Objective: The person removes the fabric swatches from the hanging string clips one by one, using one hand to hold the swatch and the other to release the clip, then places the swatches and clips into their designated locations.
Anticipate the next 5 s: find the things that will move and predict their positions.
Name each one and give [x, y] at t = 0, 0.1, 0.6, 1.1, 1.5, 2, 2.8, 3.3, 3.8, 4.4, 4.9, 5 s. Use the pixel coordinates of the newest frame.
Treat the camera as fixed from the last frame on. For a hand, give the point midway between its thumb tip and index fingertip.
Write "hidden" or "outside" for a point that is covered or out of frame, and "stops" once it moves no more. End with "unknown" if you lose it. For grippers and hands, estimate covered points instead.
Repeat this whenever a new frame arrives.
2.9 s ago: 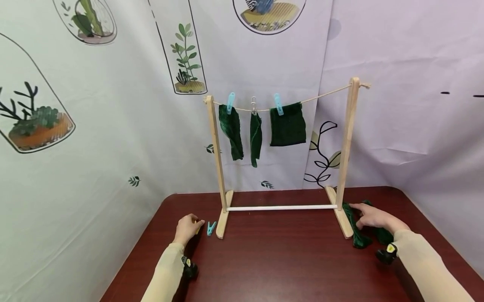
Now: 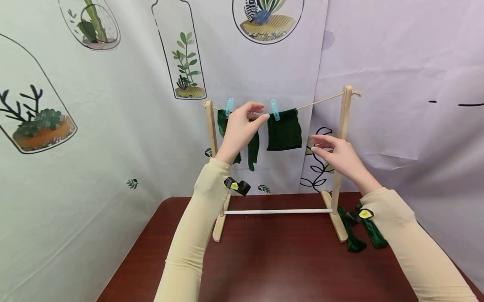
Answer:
green velvet fabric swatch: [284, 131] [284, 131] [284, 131] [284, 131] [283, 133] [286, 132] [288, 134] [289, 136] [291, 136] [296, 136] [321, 172] [321, 175]
light blue clothespin: [275, 110] [275, 110] [275, 110] [275, 108] [275, 109] [275, 110] [276, 115] [275, 117] [274, 116] [272, 116] [270, 125] [267, 129]
left hand: [263, 110] [266, 108] [272, 102] [275, 101] [276, 101] [276, 102] [275, 106] [272, 108] [271, 105] [269, 106] [267, 117] [266, 122]
right hand: [311, 142] [309, 142] [305, 141] [298, 140] [297, 141] [299, 140] [303, 138] [306, 143] [309, 145] [314, 146] [320, 154] [322, 158]

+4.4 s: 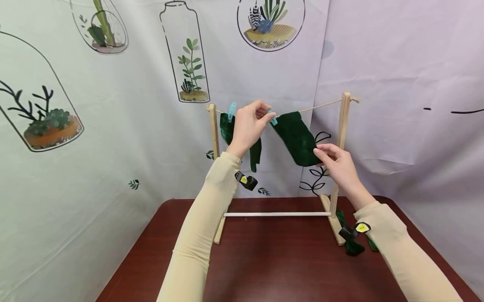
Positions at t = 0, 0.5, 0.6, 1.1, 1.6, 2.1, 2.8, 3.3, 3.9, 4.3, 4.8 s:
green velvet fabric swatch: [296, 139] [320, 175] [320, 178] [329, 183] [339, 188] [358, 188] [387, 190] [391, 198] [390, 216] [383, 235] [373, 256]
light blue clothespin: [273, 120] [271, 128] [269, 132] [258, 149] [238, 156] [215, 162] [188, 180] [181, 195] [180, 214] [181, 222] [182, 227]
left hand: [271, 110] [269, 121] [267, 125] [255, 144] [237, 148] [213, 155] [186, 173] [179, 188] [178, 207] [179, 216] [179, 222]
right hand: [313, 149] [319, 158] [321, 161] [332, 171] [346, 176] [365, 178] [396, 179] [401, 189] [399, 206] [392, 225] [377, 241]

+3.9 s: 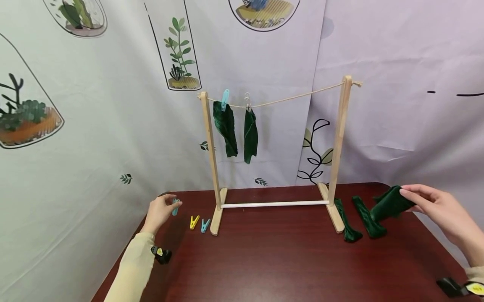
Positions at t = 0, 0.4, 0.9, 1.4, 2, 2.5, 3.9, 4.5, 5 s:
green velvet fabric swatch: [390, 205] [383, 224] [373, 245] [352, 254] [348, 271] [346, 268] [345, 279] [340, 278] [346, 275]
light blue clothespin: [175, 207] [177, 215] [179, 220] [184, 218] stops
left hand: [173, 201] [174, 210] [175, 215] [179, 219] stops
right hand: [399, 194] [392, 213] [377, 229] [356, 241] [364, 289] [359, 295] [335, 271] [330, 273] [341, 260]

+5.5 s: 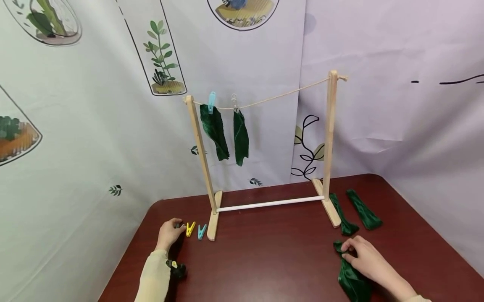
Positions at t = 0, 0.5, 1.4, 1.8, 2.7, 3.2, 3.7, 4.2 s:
left hand: [177, 227] [177, 227] [177, 227] [176, 227] [178, 160] [203, 138] [227, 113] [234, 97]
right hand: [342, 257] [340, 252] [342, 253] [341, 251] [335, 160] [316, 134] [286, 128] [265, 125]

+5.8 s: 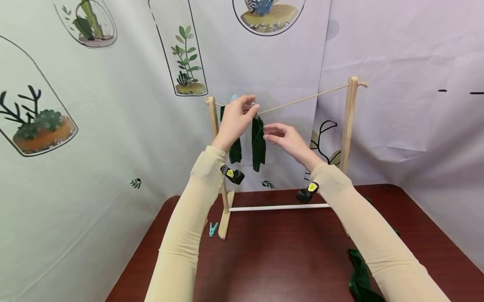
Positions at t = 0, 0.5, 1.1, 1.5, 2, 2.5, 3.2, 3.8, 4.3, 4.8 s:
green velvet fabric swatch: [259, 143] [255, 144] [257, 146] [256, 148] [262, 149] [270, 155] [279, 159] [295, 166] [316, 177] [342, 183]
clear plastic clothespin: [255, 107] [255, 110] [255, 111] [257, 112] [257, 113] [258, 109] [242, 110] [233, 119] [218, 130] [201, 144]
left hand: [254, 100] [256, 102] [255, 103] [257, 104] [258, 107] [259, 109] [242, 107] [232, 115] [215, 127] [199, 141]
right hand: [261, 131] [257, 133] [256, 133] [259, 132] [260, 131] [265, 135] [273, 138] [286, 142] [300, 151] [328, 152]

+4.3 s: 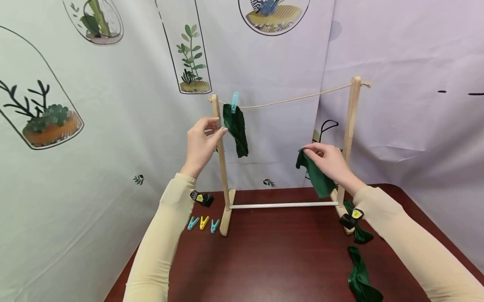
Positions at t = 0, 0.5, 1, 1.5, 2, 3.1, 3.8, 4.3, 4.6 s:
green velvet fabric swatch: [318, 174] [344, 180] [370, 182] [398, 194] [409, 210] [409, 248] [397, 260] [396, 262] [395, 265]
clear plastic clothespin: [222, 127] [205, 141] [187, 154] [174, 163] [171, 178] [179, 212] [184, 219] stops
left hand: [219, 124] [203, 138] [184, 152] [171, 160] [166, 173] [174, 210] [179, 218] stops
right hand: [302, 149] [329, 150] [357, 152] [385, 164] [394, 180] [397, 217] [387, 233] [384, 241] [381, 245]

